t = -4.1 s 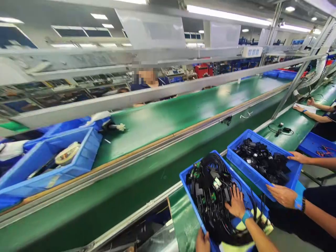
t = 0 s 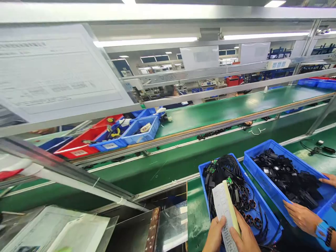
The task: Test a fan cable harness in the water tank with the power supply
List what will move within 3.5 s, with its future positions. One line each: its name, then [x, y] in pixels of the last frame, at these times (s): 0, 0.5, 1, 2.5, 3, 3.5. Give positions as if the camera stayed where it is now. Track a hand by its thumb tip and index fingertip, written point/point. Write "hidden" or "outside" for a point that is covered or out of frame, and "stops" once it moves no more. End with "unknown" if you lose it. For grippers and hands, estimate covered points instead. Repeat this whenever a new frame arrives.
paper form with yellow backing sheet: [226, 213] [214, 205] [203, 197] [194, 200] [193, 202] [192, 201]

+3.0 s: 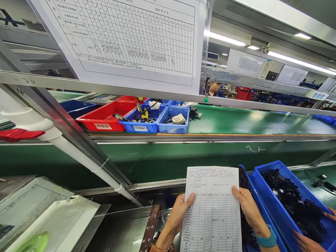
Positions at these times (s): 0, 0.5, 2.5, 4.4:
paper form with yellow backing sheet: [212, 210] [211, 210] [202, 158] [198, 118]
left hand: [196, 193]/[202, 198] [195, 193]/[201, 194] [179, 146]/[189, 147] [220, 238]/[211, 235]
right hand: [233, 187]/[223, 194] [230, 187]/[222, 195] [226, 64]/[224, 68] outside

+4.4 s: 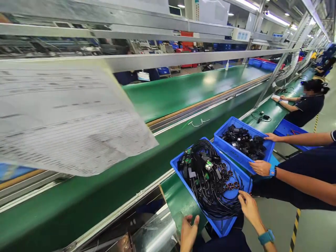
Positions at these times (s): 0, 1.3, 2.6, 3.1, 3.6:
black plastic fan housing: hidden hidden hidden [230, 195] [215, 223]
left hand: [198, 215]/[191, 217] [215, 200]/[206, 196] [216, 179]/[213, 172] [235, 202]/[220, 189] [217, 223]/[214, 218]
right hand: [240, 194]/[238, 191] [248, 176]/[245, 175] unknown

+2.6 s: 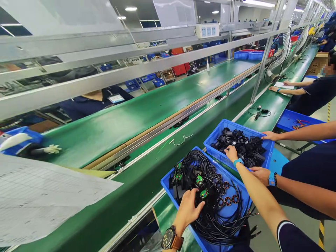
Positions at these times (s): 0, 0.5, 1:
black plastic fan housing: hidden [216, 225] outside
left hand: [202, 202]/[199, 192] [220, 236]/[207, 214] outside

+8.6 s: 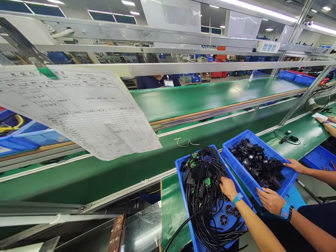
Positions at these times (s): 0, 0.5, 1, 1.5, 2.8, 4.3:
black plastic fan housing: hidden hidden [188, 245] [196, 199] [190, 206] [197, 206]
metal fan motor with black cable harness: [220, 183] [221, 183] [238, 173] [245, 191] [196, 206] [205, 202]
right hand: [264, 189]/[252, 192] [239, 182]/[236, 179] [235, 174]/[234, 164] [237, 198]/[234, 178] [197, 216]/[190, 202] [203, 217]/[202, 204]

